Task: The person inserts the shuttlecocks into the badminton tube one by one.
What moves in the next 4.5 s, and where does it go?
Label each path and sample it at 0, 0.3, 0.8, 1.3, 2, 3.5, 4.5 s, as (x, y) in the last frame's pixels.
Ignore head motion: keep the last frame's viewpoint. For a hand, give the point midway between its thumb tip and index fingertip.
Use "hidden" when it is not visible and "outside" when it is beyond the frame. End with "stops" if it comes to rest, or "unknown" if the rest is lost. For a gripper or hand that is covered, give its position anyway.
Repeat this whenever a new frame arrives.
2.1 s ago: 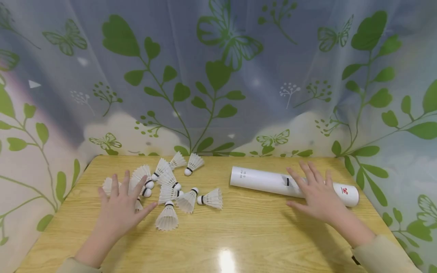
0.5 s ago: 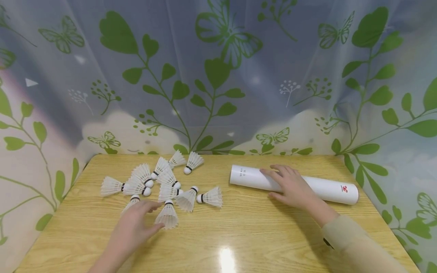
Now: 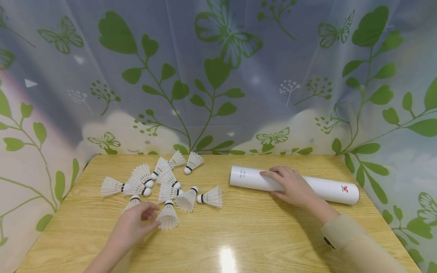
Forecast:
white badminton tube: (294, 185) (294, 186) (294, 182) (291, 180) (283, 179) (277, 176) (275, 175)
white shuttlecock: (167, 215) (168, 215) (166, 214) (163, 216) (167, 196) (212, 163) (223, 167)
left hand: (163, 213) (164, 213) (161, 210) (158, 205) (160, 187) (201, 155) (220, 159)

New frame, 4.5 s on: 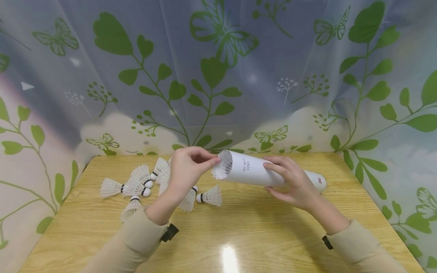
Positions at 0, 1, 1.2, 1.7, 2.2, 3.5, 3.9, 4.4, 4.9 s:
left hand: (219, 158) (219, 158) (219, 158) (198, 162) (161, 167) (107, 183) (107, 186) (105, 187) (109, 178)

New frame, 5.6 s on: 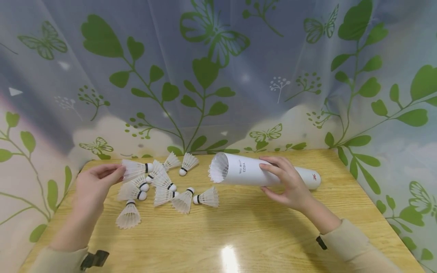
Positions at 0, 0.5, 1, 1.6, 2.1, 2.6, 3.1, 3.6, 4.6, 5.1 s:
white shuttlecock: (137, 169) (163, 165) (184, 161) (209, 166) (215, 168) stops
left hand: (130, 165) (157, 162) (175, 159) (199, 165) (212, 171) (219, 171) (213, 166) (172, 158) (127, 178) (123, 185)

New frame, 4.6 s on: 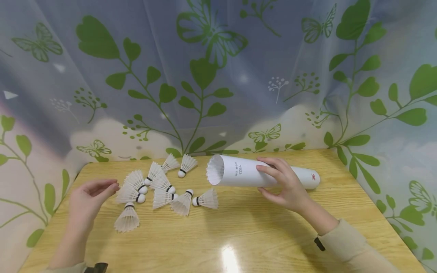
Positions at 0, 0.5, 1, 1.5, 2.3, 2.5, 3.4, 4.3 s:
white shuttlecock: (128, 195) (128, 195) (128, 195) (129, 195) (122, 197) (120, 196) (144, 176) (186, 158)
left hand: (125, 180) (121, 187) (122, 188) (124, 191) (121, 193) (119, 191) (141, 171) (179, 158)

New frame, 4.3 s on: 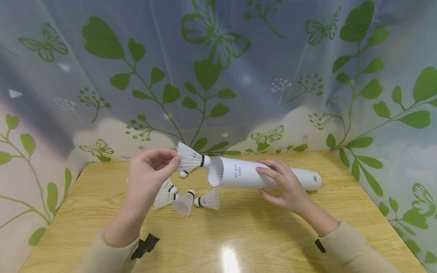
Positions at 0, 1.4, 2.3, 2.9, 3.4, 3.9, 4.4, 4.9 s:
white shuttlecock: (192, 159) (218, 168) (216, 171) stops
left hand: (182, 158) (221, 172) (196, 168) (149, 171) (129, 181) (124, 199) (127, 209) (127, 213)

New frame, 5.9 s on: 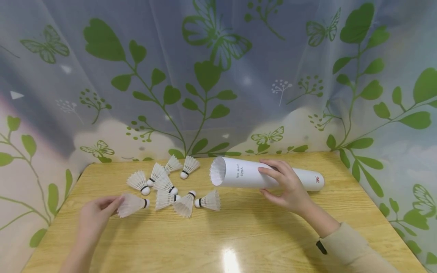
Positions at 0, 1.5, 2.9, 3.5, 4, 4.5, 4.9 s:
white shuttlecock: (132, 204) (187, 159) (212, 170) (214, 171) (215, 170) stops
left hand: (129, 195) (182, 150) (211, 162) (204, 159) (167, 156) (148, 162) (136, 166)

